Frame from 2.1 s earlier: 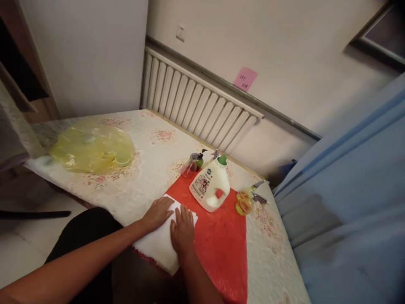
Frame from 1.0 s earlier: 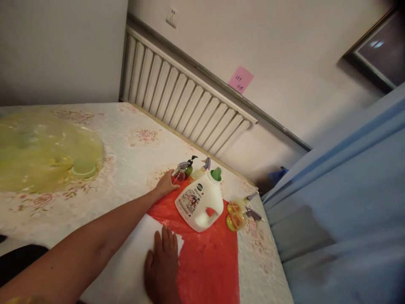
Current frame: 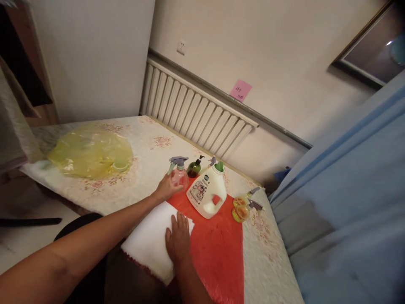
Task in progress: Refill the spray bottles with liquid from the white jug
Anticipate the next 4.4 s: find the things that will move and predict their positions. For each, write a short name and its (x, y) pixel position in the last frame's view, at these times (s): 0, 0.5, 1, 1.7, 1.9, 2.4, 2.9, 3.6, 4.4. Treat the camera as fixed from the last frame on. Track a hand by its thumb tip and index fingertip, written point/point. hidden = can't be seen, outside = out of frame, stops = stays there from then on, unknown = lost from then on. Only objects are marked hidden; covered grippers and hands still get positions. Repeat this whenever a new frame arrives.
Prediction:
clear pink spray bottle: (184, 185) (184, 209) (199, 260) (195, 275) (194, 273) (196, 283) (195, 286) (196, 289) (195, 295)
grey trigger spray head with dip tube: (185, 169) (184, 189) (211, 239) (212, 252) (213, 251) (214, 247) stops
right hand: (170, 230)/(172, 216) (196, 231)/(195, 225) (204, 246)/(210, 234) (203, 251)/(203, 247) (205, 251)/(206, 247) (210, 254)/(208, 246) (208, 254)/(209, 248) (213, 253)/(212, 250) (214, 256)/(213, 252)

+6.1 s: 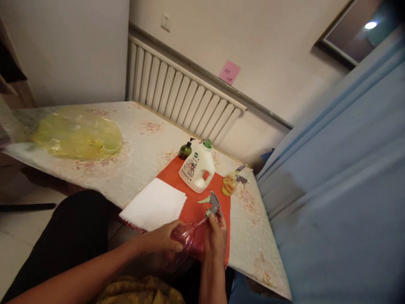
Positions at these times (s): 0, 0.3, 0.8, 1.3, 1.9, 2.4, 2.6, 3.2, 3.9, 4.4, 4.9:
clear pink spray bottle: (180, 243) (178, 234) (174, 190) (170, 174) stops
grey trigger spray head with dip tube: (213, 203) (237, 204) (211, 200) (198, 199) (196, 198) stops
left hand: (180, 249)/(188, 233) (177, 239)/(184, 223) (177, 191)/(179, 178) (173, 176)/(175, 165) (173, 179)/(176, 165) (173, 180)/(173, 164) (173, 180)/(174, 166) (173, 180)/(174, 167) (172, 181)/(173, 166) (171, 183)/(172, 169) (172, 180)/(173, 171)
right hand: (211, 213)/(215, 208) (232, 211)/(236, 210) (211, 203)/(213, 206) (202, 200)/(204, 200) (188, 198)/(188, 192) (185, 207)/(186, 202) (177, 206)/(176, 203) (174, 211)/(174, 206) (174, 211)/(173, 205) (174, 211)/(173, 206) (183, 202)/(183, 198)

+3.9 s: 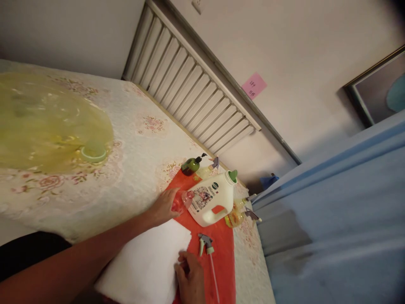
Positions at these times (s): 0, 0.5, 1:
right hand: (179, 266)/(178, 254) (180, 266)/(178, 254) (195, 254)/(193, 245)

